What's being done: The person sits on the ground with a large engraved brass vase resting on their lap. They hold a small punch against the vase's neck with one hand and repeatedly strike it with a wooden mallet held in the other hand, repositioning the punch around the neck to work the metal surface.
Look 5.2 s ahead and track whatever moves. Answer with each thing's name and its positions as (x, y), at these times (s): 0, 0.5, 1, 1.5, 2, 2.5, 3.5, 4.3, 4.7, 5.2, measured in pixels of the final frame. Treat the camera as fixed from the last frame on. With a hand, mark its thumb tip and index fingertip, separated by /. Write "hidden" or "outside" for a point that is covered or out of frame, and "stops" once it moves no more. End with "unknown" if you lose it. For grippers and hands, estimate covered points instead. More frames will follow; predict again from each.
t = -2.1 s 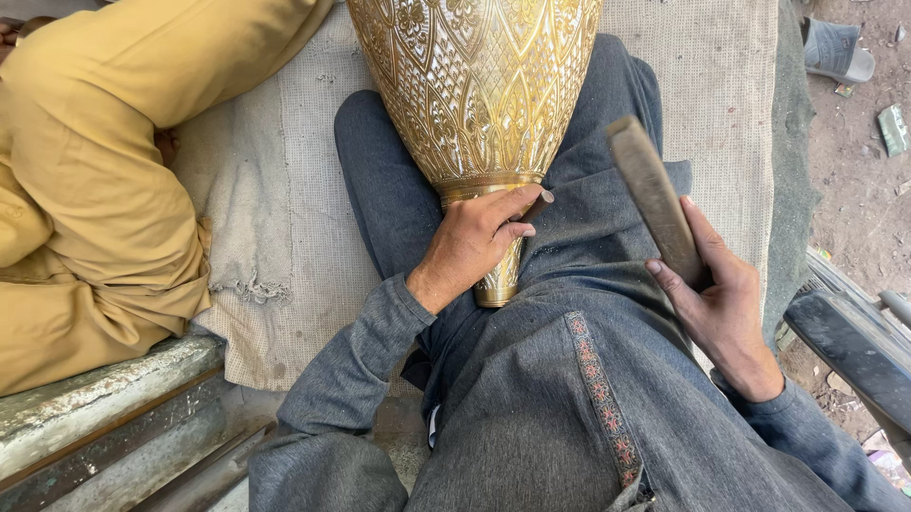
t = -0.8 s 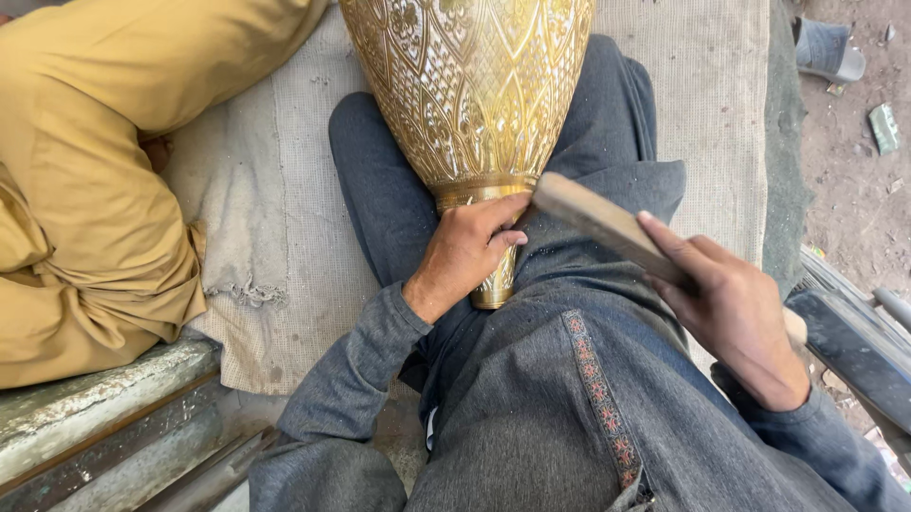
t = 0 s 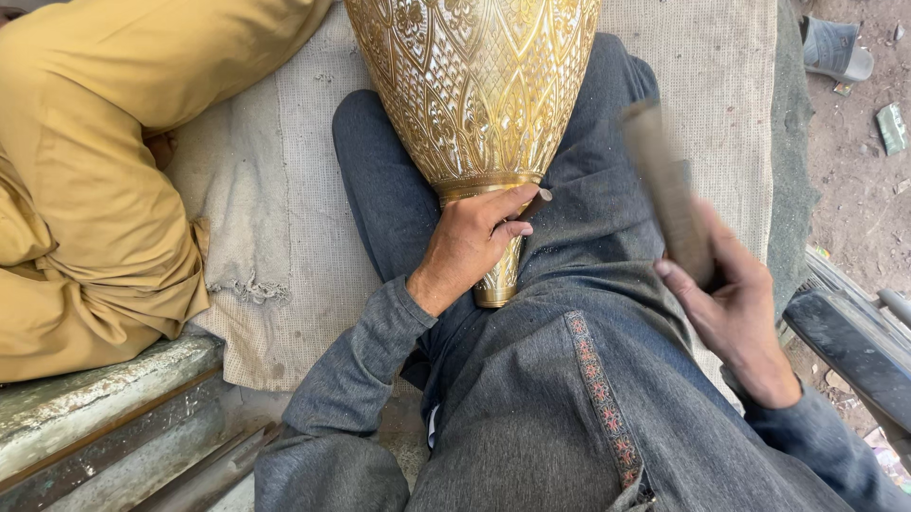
wooden stick mallet: (683, 230) (675, 225) (668, 246) (659, 246) (683, 215) (671, 229) (666, 254) (674, 236) (665, 246) (677, 242)
small metal punch: (532, 208) (527, 210) (525, 213) (524, 209) (521, 210) (531, 204) (519, 221) (525, 203) stops
right hand: (663, 268)/(699, 194) (653, 262)/(695, 181) (650, 286)/(651, 210) (648, 286)/(648, 217) (655, 256)/(700, 175) (648, 269)/(669, 193) (640, 280)/(639, 219) (647, 272)/(669, 185) (655, 287)/(647, 215) (653, 276)/(646, 207)

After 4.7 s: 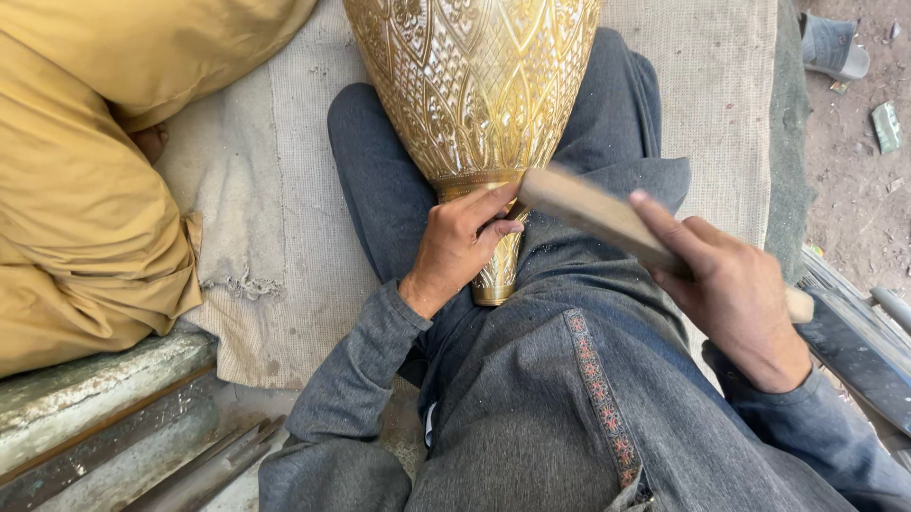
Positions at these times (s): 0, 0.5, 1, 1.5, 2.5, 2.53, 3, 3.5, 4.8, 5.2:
wooden stick mallet: (663, 245) (675, 240) (675, 239) (676, 217) (673, 213) (668, 234) (669, 226) (668, 206) (668, 236) (666, 215)
left hand: (522, 227)/(521, 179) (523, 227)/(520, 183) (518, 223)/(512, 182) (521, 222)/(521, 178) (520, 224)/(515, 180) (520, 225)/(515, 180) (517, 220)/(511, 181) (522, 219)/(520, 175) (513, 219)/(501, 180) (515, 219)/(511, 182)
right hand: (653, 285)/(646, 213) (651, 274)/(645, 205) (654, 274)/(649, 196) (658, 257)/(684, 177) (650, 253)/(667, 172) (648, 260)/(651, 185) (646, 263)/(653, 176) (638, 247)/(681, 153) (643, 274)/(633, 188) (646, 247)/(649, 170)

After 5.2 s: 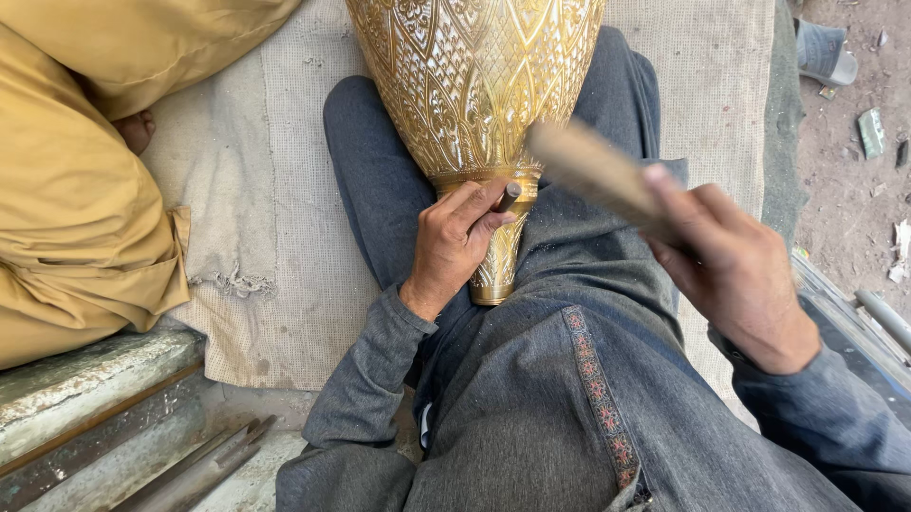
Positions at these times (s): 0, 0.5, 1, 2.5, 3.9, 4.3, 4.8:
wooden stick mallet: (666, 216) (665, 206) (668, 228) (600, 160) (593, 164) (601, 170) (567, 155)
small metal punch: (507, 201) (507, 196) (502, 205) (480, 199) (472, 210) stops
left hand: (514, 218)/(511, 180) (515, 219)/(508, 170) (513, 218)/(504, 175) (497, 212)/(475, 180) (489, 217)/(459, 185) (496, 215)/(468, 175) (494, 218)/(467, 189)
right hand: (645, 248)/(651, 170) (648, 243)/(641, 173) (644, 253)/(620, 196) (597, 201)/(578, 119) (574, 197)/(533, 148) (570, 195)/(523, 150) (563, 201)/(522, 131)

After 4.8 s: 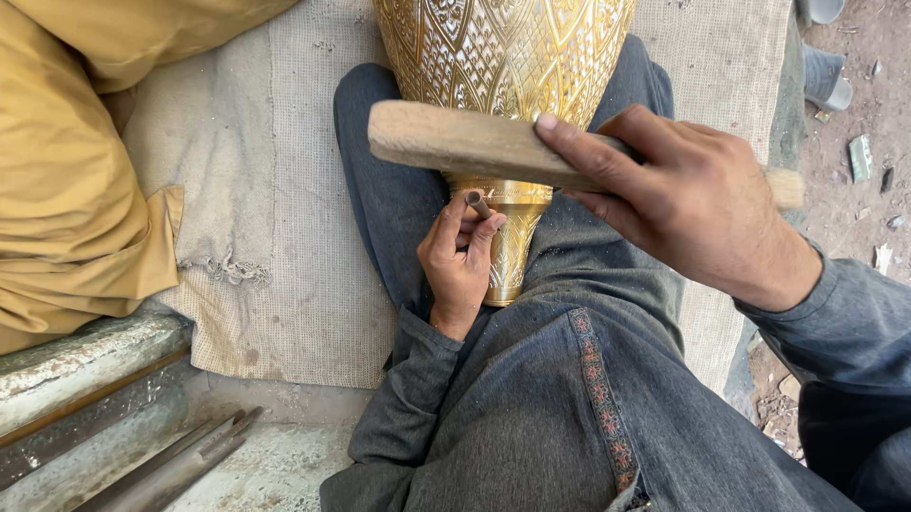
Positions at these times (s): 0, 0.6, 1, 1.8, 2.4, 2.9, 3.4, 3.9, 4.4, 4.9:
wooden stick mallet: (584, 159) (616, 177) (587, 172) (588, 160) (597, 155) (572, 154) (597, 171) (580, 152) (573, 155) (566, 152)
left hand: (498, 218)/(473, 187) (503, 220)/(477, 184) (503, 223)/(482, 191) (496, 217)/(471, 186) (501, 224)/(477, 190) (498, 222)/(473, 189) (485, 219)/(468, 208) (489, 219)/(466, 190) stops
right hand: (574, 206)/(540, 131) (569, 204)/(533, 151) (571, 218)/(540, 144) (560, 181)/(506, 129) (553, 194)/(508, 141) (548, 198)/(510, 129) (573, 216)/(526, 137) (544, 183)/(498, 136) (544, 193)/(500, 136) (548, 189)/(507, 128)

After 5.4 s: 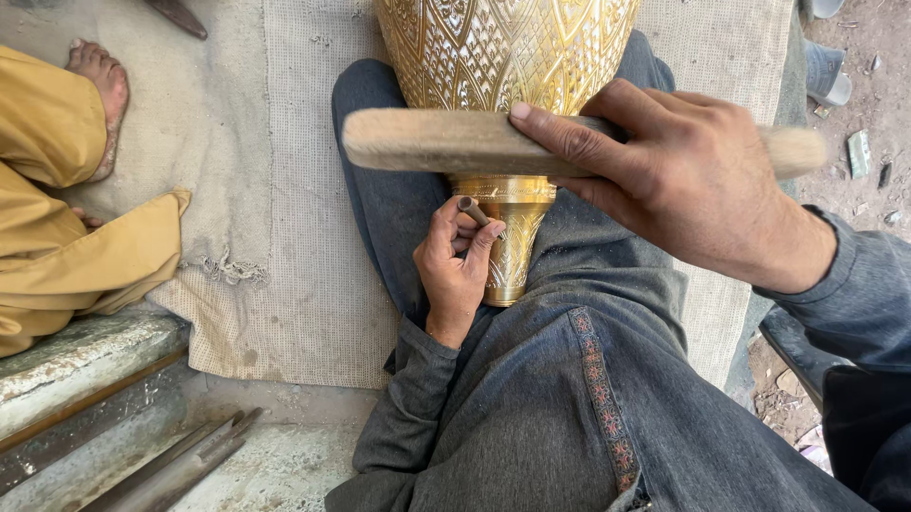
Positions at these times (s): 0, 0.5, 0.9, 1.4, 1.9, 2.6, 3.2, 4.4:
wooden stick mallet: (581, 145) (609, 152) (571, 154) (599, 169) (638, 167) (602, 154) (637, 161) (639, 166)
right hand: (568, 192)/(527, 122) (558, 190)/(512, 131) (549, 181)/(499, 134) (551, 201)/(503, 158) (570, 202)/(527, 158) (556, 197)/(519, 127) (560, 184)/(499, 150) (573, 202)/(524, 162)

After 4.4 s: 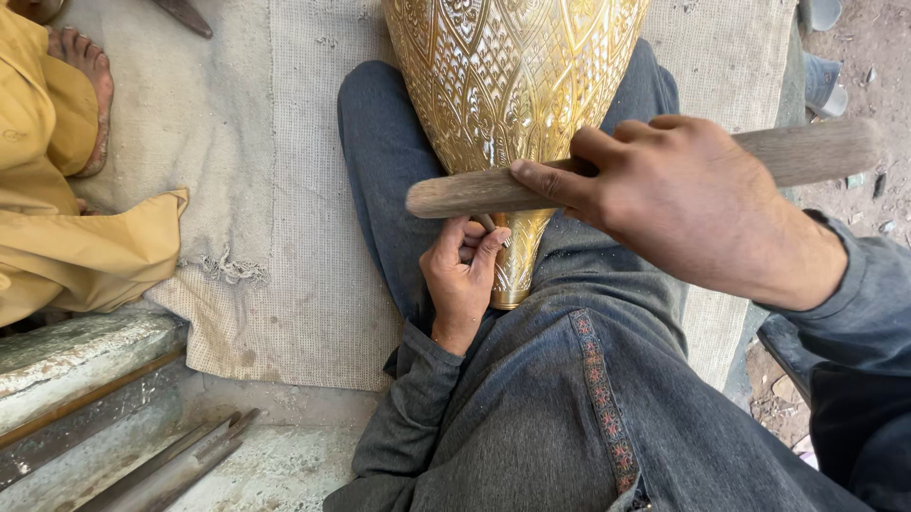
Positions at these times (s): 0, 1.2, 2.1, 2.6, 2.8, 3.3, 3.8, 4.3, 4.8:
engraved brass vase: (514, 81) (514, 81) (514, 81) (514, 81) (516, 64) (517, 12) outside outside (526, 2)
wooden stick mallet: (643, 171) (545, 141) (654, 152) (667, 134) (667, 208) (654, 183) (651, 184) stops
small metal punch: (488, 223) (474, 212) (485, 221) (422, 223) (469, 226) hidden hidden hidden hidden
left hand: (507, 230)/(483, 200) (497, 222)/(472, 194) (502, 229)/(475, 198) (438, 223)/(423, 211) (506, 244)/(461, 213) (525, 254)/(442, 182) (496, 234)/(419, 148) (501, 252)/(426, 184) (490, 254)/(421, 186)
right hand: (577, 205)/(528, 165) (546, 177)/(494, 113) (576, 191)/(526, 142) (643, 184)/(688, 81) (637, 219)/(662, 181) (623, 177)/(648, 155) (623, 174)/(652, 159) (618, 168)/(653, 158) (610, 168)/(645, 167)

